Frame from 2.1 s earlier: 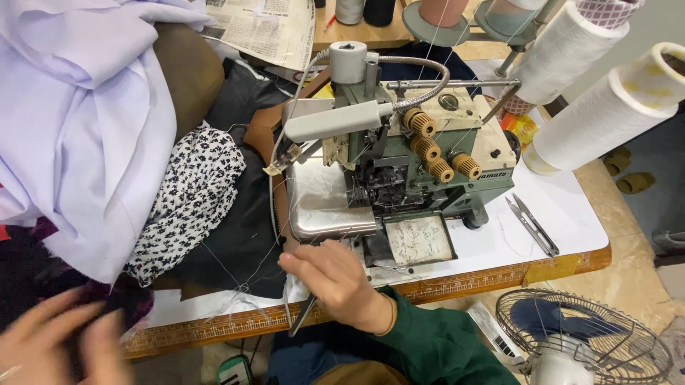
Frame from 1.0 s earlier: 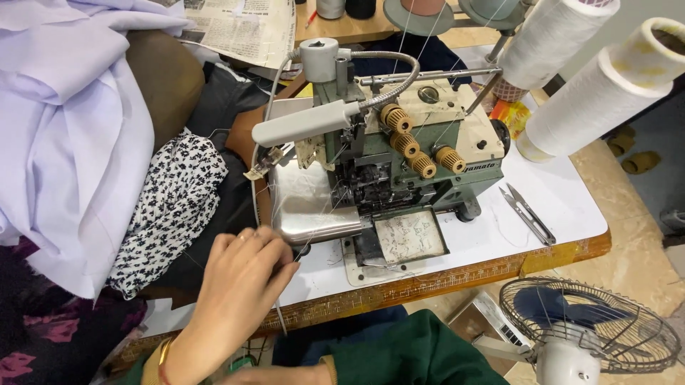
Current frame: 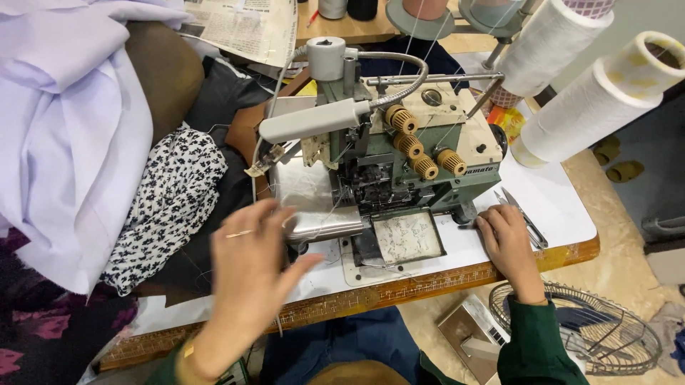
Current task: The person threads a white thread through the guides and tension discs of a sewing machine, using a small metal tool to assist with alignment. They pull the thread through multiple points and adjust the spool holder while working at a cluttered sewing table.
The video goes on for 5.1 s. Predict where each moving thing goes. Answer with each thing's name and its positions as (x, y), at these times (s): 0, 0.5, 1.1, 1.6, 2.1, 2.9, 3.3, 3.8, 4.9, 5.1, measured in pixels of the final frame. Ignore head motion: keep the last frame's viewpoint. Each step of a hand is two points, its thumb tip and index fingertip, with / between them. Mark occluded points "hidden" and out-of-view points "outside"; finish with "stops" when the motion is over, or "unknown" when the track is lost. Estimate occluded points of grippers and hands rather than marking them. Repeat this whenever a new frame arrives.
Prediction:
metal thread snips: (528, 222) (518, 207) (539, 201) (249, 259) (252, 254) (363, 291) (497, 239) (531, 221) (539, 202) (539, 202)
thin metal tweezers: (471, 227) (490, 225) stops
white thread strands: (316, 216) (302, 221) (276, 239) (271, 248) (268, 248) (282, 195) (331, 182) (312, 213) (332, 192) (332, 193)
left hand: (316, 251)/(288, 215) (279, 250)/(279, 248) (244, 282)/(254, 279) (243, 278)/(248, 282) (242, 268)/(244, 267) (251, 220)/(210, 190) (350, 197)/(331, 191) (298, 233)/(279, 255) (372, 255)/(334, 206) (369, 256)/(334, 206)
right hand: (478, 221)/(482, 222) (510, 204)/(521, 200) (550, 188)/(558, 193) (308, 258)/(291, 218) (321, 252)/(291, 223) (384, 312)/(373, 284) (496, 256)/(497, 225) (524, 224)/(527, 204) (509, 131)/(509, 147) (511, 139)/(509, 153)

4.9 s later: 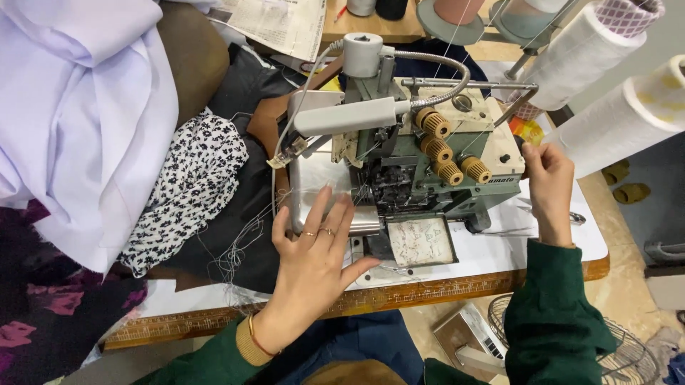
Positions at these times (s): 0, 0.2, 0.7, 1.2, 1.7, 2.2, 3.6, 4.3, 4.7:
metal thread snips: (567, 216) (567, 216) (567, 216) (567, 216) (567, 216) (567, 216) (546, 211) (354, 276) (554, 223)
white thread strands: (348, 194) (348, 194) (350, 201) (344, 207) (342, 236) (356, 286) (356, 203) (356, 208) (346, 214)
left hand: (382, 259)/(348, 207) (380, 260)/(349, 208) (356, 247)/(339, 220) (323, 246)/(330, 248) (317, 265)/(328, 275) (314, 310)/(319, 320) (347, 224)/(348, 231) (358, 242)/(359, 242) (322, 254)/(313, 235)
right hand: (526, 146)/(524, 162) (527, 154)/(524, 168) (536, 170)/(531, 172) (470, 264)/(473, 270) (368, 306)/(372, 279) (377, 277)/(373, 287) (552, 200)/(545, 197) (344, 279)/(347, 282) (547, 220)/(546, 205)

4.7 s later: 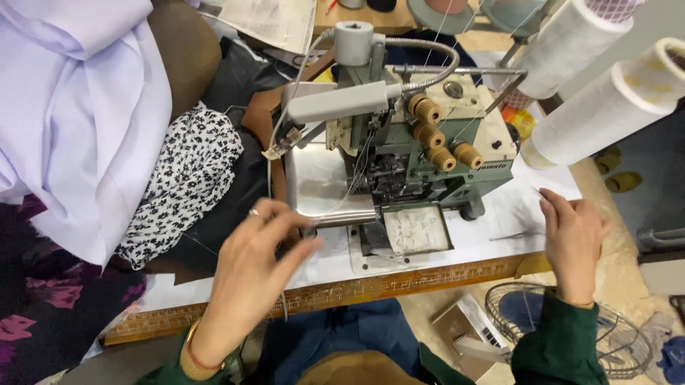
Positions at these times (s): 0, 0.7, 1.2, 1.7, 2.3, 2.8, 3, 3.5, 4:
white thread strands: (342, 198) (343, 192) (372, 186) (381, 202) (380, 195) (385, 209) (383, 196) (375, 189) (368, 187)
left hand: (320, 238)/(311, 221) (335, 235)/(325, 237) (388, 302)/(350, 292) (347, 196)/(355, 206) (378, 237)/(399, 214) (386, 258)/(400, 250) (400, 239)/(416, 235) (403, 228)/(417, 206) (403, 225)/(394, 233)
right hand: (541, 202)/(540, 188) (507, 225)/(498, 209) (369, 202)/(396, 193) (389, 236)/(406, 220) (387, 250)/(401, 224) (388, 269)/(389, 265) (407, 237)/(409, 245) (412, 229)/(409, 233) (421, 225)/(417, 232)

